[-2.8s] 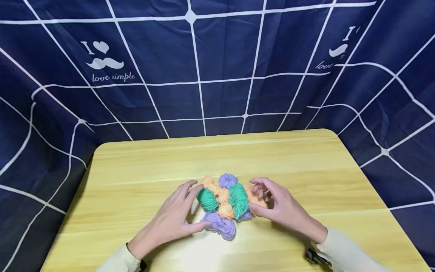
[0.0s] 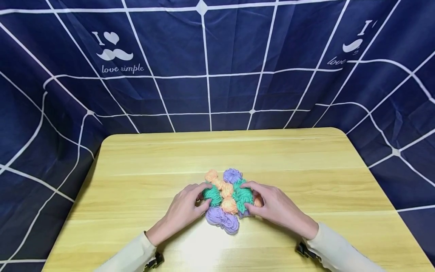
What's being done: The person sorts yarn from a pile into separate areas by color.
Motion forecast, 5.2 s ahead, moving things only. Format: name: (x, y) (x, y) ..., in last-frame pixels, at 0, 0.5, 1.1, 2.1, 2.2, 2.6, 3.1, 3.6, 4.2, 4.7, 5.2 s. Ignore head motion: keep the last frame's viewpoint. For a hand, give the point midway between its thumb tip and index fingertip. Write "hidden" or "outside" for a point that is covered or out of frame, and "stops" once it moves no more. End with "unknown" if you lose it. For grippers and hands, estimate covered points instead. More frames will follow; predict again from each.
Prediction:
green yarn ball: (213, 196) (212, 195) (210, 195) (201, 193) (198, 192) (191, 192) (180, 191) (167, 191) (156, 192) (147, 193) (142, 196)
left hand: (218, 196) (217, 196) (212, 196) (201, 193) (200, 193) (192, 193) (180, 192) (167, 194) (155, 195) (145, 197) (139, 198)

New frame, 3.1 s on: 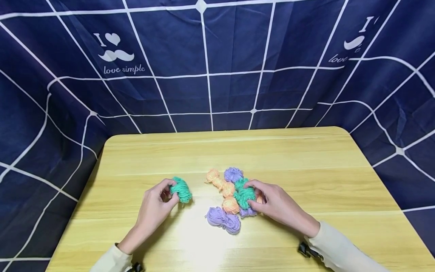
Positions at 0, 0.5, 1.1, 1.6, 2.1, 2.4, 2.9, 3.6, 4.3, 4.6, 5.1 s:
green yarn ball: (181, 190) (169, 191) (158, 192) (149, 193) (144, 195) stops
loose green yarn bundle: (244, 194) (245, 194) (245, 194) (245, 193) (245, 194) (245, 193) (246, 193) (246, 190) (246, 187) (246, 185) (245, 181)
left hand: (182, 192) (168, 194) (157, 195) (147, 197) (141, 198) stops
right hand: (253, 197) (253, 197) (253, 197) (253, 196) (253, 196) (254, 196) (254, 196) (257, 194) (257, 191) (259, 190) (258, 185)

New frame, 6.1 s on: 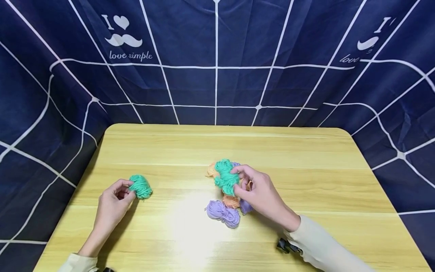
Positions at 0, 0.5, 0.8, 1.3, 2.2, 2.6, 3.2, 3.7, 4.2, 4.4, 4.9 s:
loose green yarn bundle: (226, 177) (215, 177) (208, 177) (198, 179) (178, 182) (171, 183) (166, 184) (162, 181) (159, 182) stops
right hand: (239, 182) (228, 181) (222, 181) (211, 182) (190, 185) (182, 185) (177, 186) (173, 183) (169, 183) stops

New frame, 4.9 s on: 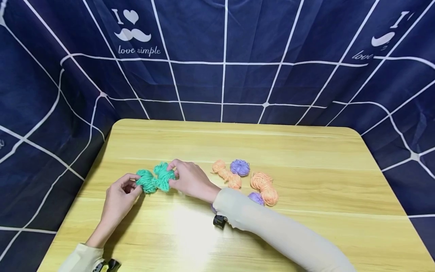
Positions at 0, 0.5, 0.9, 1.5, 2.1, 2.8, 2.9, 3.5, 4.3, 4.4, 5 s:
left hand: (145, 185) (145, 185) (145, 185) (145, 183) (144, 183) (144, 180) (144, 179) (147, 180) (159, 178) (162, 178) (177, 175)
right hand: (174, 177) (173, 180) (172, 182) (172, 183) (176, 179) (188, 174) (189, 174) (204, 175) (229, 173) (231, 173) (248, 178)

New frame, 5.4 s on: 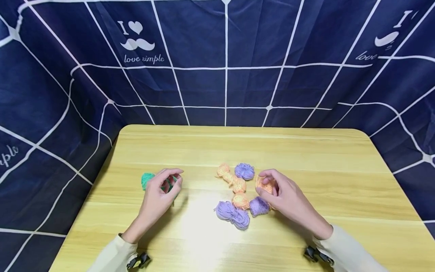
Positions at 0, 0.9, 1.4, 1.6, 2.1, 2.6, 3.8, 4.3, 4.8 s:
large peach yarn skein: (267, 188) (267, 188) (267, 188) (267, 188) (267, 188) (267, 188) (273, 192) (275, 189) (277, 182)
left hand: (189, 178) (201, 178) (211, 177) (214, 176) (222, 176) (229, 176) (234, 181) (234, 182) (233, 186)
right hand: (265, 184) (275, 186) (276, 187) (275, 188) (275, 189) (276, 189) (278, 189) (282, 187) (285, 176)

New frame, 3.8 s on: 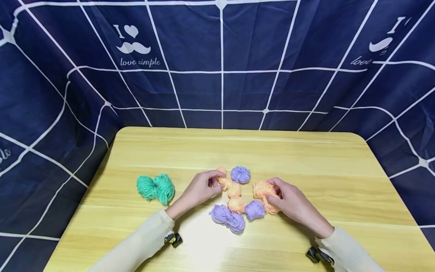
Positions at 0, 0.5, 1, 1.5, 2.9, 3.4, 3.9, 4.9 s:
large peach yarn skein: (267, 196) (269, 194) (271, 186) (271, 174) (263, 154) (261, 151) (257, 148) (253, 148)
right hand: (274, 193) (277, 190) (281, 180) (280, 169) (273, 150) (271, 147) (267, 144) (267, 144)

